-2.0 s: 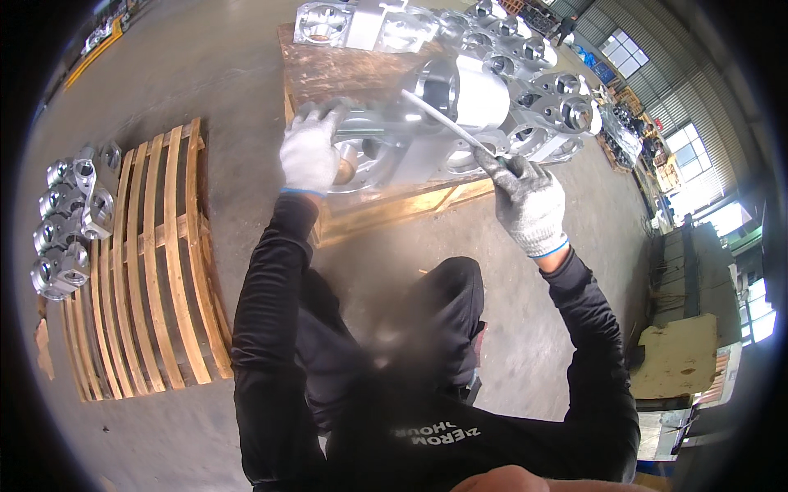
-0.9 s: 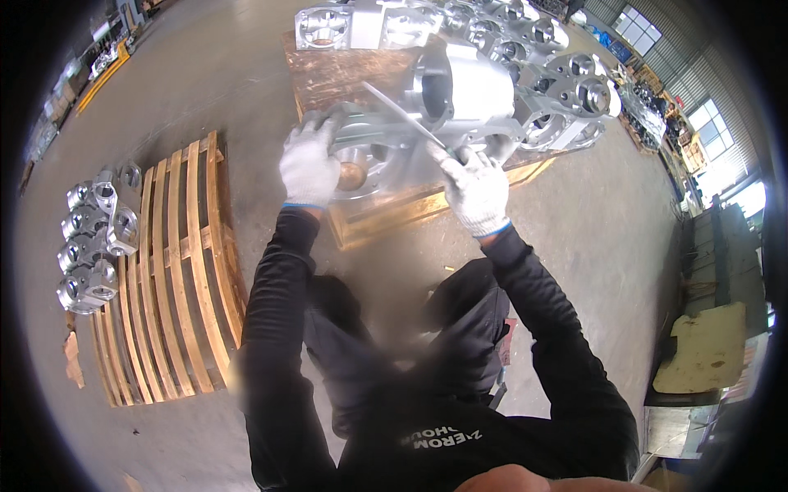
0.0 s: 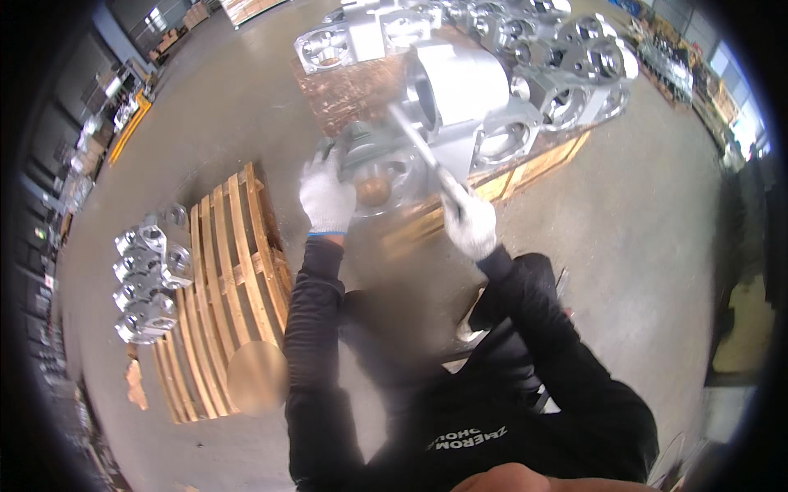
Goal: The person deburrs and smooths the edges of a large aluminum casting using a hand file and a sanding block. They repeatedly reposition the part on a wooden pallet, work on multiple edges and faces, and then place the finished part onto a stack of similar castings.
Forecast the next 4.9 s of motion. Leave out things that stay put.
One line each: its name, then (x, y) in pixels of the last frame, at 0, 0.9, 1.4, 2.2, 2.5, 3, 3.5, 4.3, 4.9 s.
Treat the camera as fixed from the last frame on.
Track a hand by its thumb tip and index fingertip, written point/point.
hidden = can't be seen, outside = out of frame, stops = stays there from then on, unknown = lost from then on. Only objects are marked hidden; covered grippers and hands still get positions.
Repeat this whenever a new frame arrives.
hand file with green handle: (425, 151) (457, 208) (440, 210) (436, 143) (431, 154) (423, 159) (428, 141) (382, 182) (376, 190)
left hand: (338, 180)/(336, 143) (379, 187)/(359, 150) (355, 208)/(306, 182) (365, 213)/(334, 199) (365, 212)/(333, 199) (369, 211)/(341, 194) (379, 200)/(336, 189) (374, 210)/(339, 191) (377, 211)/(340, 189)
right hand: (444, 192)/(439, 164) (470, 248)/(470, 223) (452, 254)/(452, 231) (457, 195)/(454, 171) (457, 203)/(452, 177) (445, 200)/(439, 172) (455, 187)/(453, 160) (400, 206)/(390, 176) (396, 208)/(384, 182)

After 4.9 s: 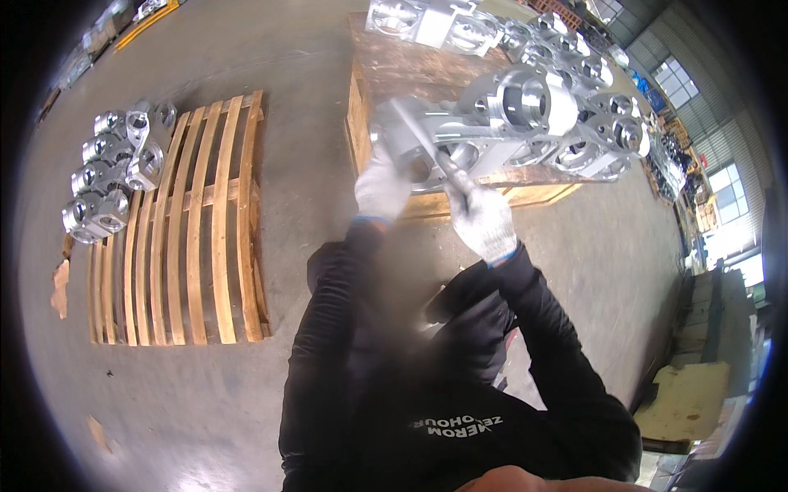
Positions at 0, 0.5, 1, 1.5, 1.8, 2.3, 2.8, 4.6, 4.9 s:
hand file with green handle: (430, 148) (395, 129) (399, 164) (506, 164) (517, 150) (514, 154) (494, 115) (405, 101) (388, 105)
left hand: (403, 172)/(376, 138) (408, 162)/(380, 141) (398, 175)/(376, 149) (495, 144)/(497, 161) (504, 133)/(505, 154) (499, 127)/(502, 148) (470, 126)/(472, 128) (412, 149)/(397, 112) (413, 152)/(394, 118)
right hand: (442, 170)/(439, 144) (421, 180)/(416, 154) (420, 196)/(416, 167) (536, 203)/(523, 182) (545, 172)/(533, 160) (544, 169)/(532, 157) (528, 124)/(515, 113) (409, 90)/(417, 96) (397, 106)/(402, 103)

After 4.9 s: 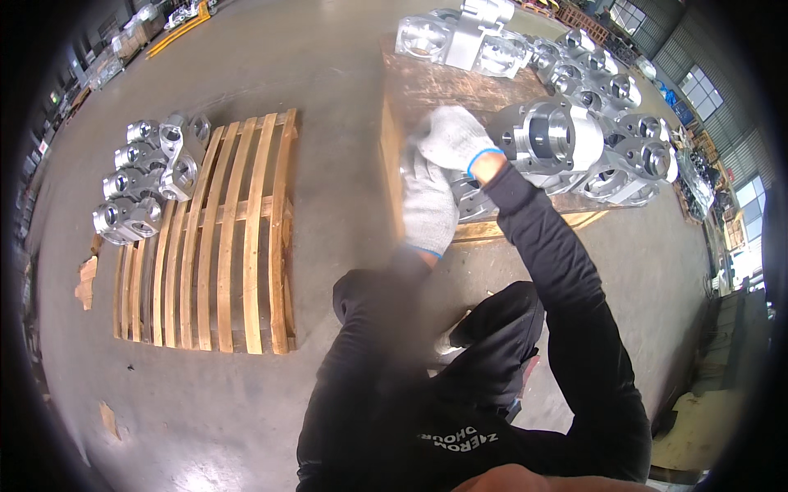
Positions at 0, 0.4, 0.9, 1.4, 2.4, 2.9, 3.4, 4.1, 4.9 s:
large aluminum casting: (513, 153) (503, 166) (497, 171) (498, 157) (501, 159) (500, 156) (504, 175) (519, 140) (507, 157)
hand file with green handle: (416, 138) (423, 132) (420, 139) (417, 128) (405, 135) (415, 116) (412, 141) (411, 166) (435, 248)
left hand: (442, 184)/(424, 149) (445, 186)/(423, 154) (428, 207)/(398, 178) (413, 184)/(396, 156) (414, 188)/(398, 153) (413, 185)/(396, 157) (412, 186)/(393, 167) (404, 187)/(397, 175) (420, 215)/(422, 225)
right hand: (425, 140)/(431, 136) (439, 128)/(439, 126) (446, 143)/(439, 136) (434, 131)/(429, 121) (438, 126)/(429, 122) (428, 127)/(423, 118) (446, 141)/(439, 138) (440, 172)/(440, 166) (461, 274)/(446, 273)

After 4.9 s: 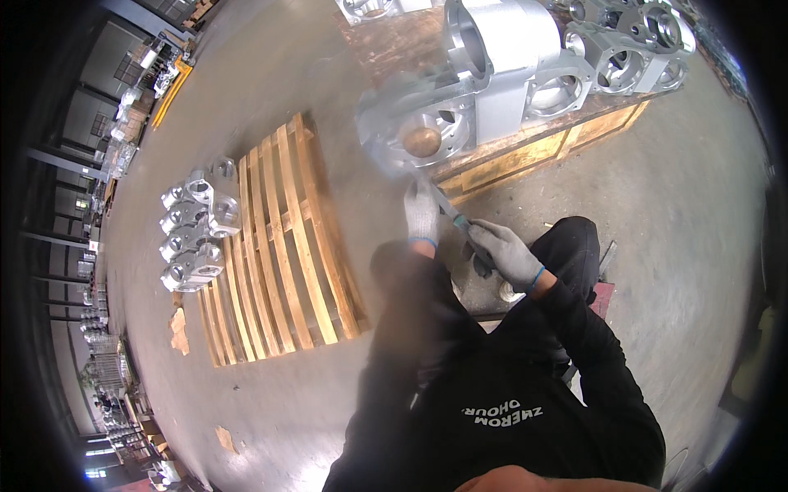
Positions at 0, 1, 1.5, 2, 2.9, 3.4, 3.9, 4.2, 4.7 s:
hand file with green handle: (446, 205) (472, 199) (485, 192) (481, 172) (472, 158) (478, 147) (474, 143) (470, 143) (482, 147)
left hand: (424, 175)/(433, 183) (454, 171)/(452, 165) (466, 155)/(475, 164) (459, 136)/(479, 152) (434, 141)/(448, 150) (447, 140)/(468, 149) (449, 140)/(471, 147) (441, 140)/(460, 140) (461, 137)/(479, 146)
right hand: (472, 228)/(460, 228) (479, 231)/(471, 223) (489, 220)/(483, 212) (496, 208)/(481, 205) (488, 171)/(481, 154) (502, 152)/(493, 139) (502, 145)/(491, 134) (497, 145)/(489, 130) (511, 152)/(498, 140)

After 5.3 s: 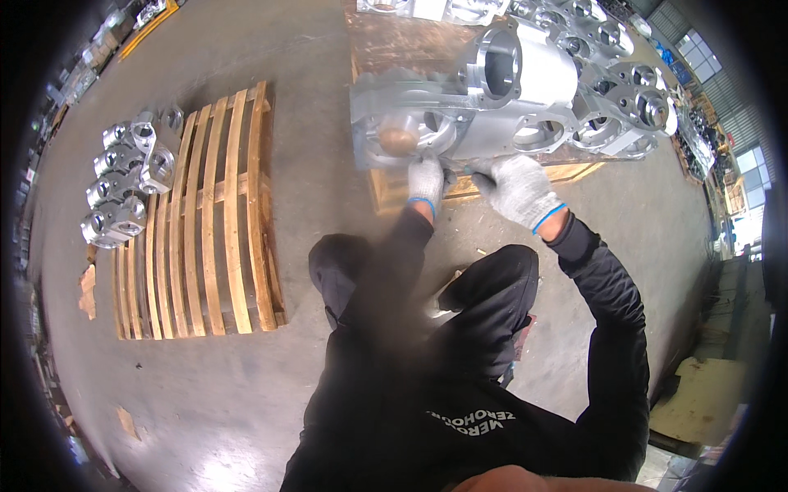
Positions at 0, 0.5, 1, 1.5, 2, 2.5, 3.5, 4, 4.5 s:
large aluminum casting: (474, 106) (474, 106) (468, 96) (452, 74) (452, 78) (451, 77) (435, 76) (433, 74) (423, 80)
hand file with green handle: (456, 167) (456, 212) (431, 221) (396, 169) (387, 163) (377, 158) (471, 199) (593, 89) (547, 163)
left hand: (425, 150)/(439, 162) (490, 68)/(469, 41) (509, 0)/outside outside outside outside outside outside outside
right hand: (476, 181)/(472, 166) (470, 248)/(467, 226) (441, 259)/(434, 259) (397, 189)/(389, 190) (380, 168)/(369, 170) (382, 165)/(370, 175) (470, 240)/(470, 234) (558, 94)/(564, 99) (497, 163)/(515, 172)

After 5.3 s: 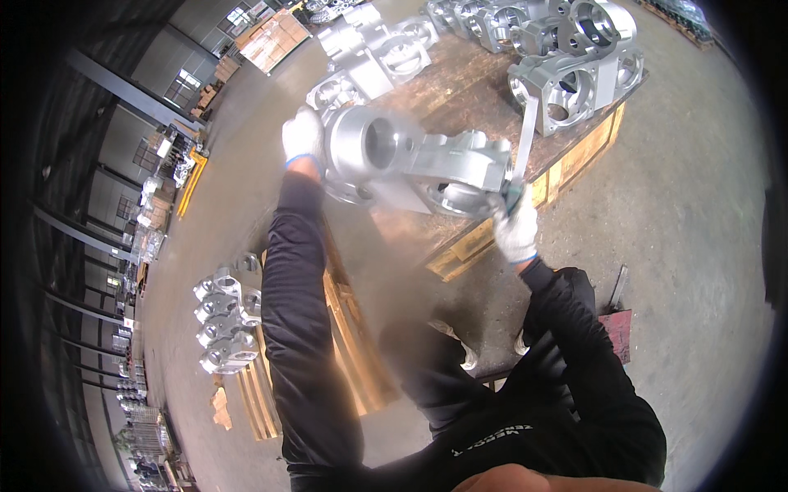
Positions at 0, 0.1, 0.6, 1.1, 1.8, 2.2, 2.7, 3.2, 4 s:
large aluminum casting: (404, 160) (407, 151) (404, 167) (380, 219) (387, 243) (389, 246) (382, 245) stops
hand file with green handle: (523, 154) (528, 135) (533, 183) (510, 236) (490, 252) (484, 235) (487, 248) (490, 233) (495, 241)
left hand: (303, 105)/(316, 118) (309, 98)/(316, 113) (285, 137)/(304, 143) (285, 268)/(301, 251) (328, 309)/(340, 295) (337, 310)/(341, 292) (323, 311)/(330, 296) (322, 316)/(331, 299) (325, 318)/(335, 300)
right hand: (490, 199)/(509, 184) (495, 178)/(511, 168) (518, 229)/(528, 211) (525, 271)/(518, 243) (505, 296)/(502, 263) (498, 297)/(500, 259) (503, 295)/(499, 261) (508, 291)/(500, 257) (515, 275)/(503, 248)

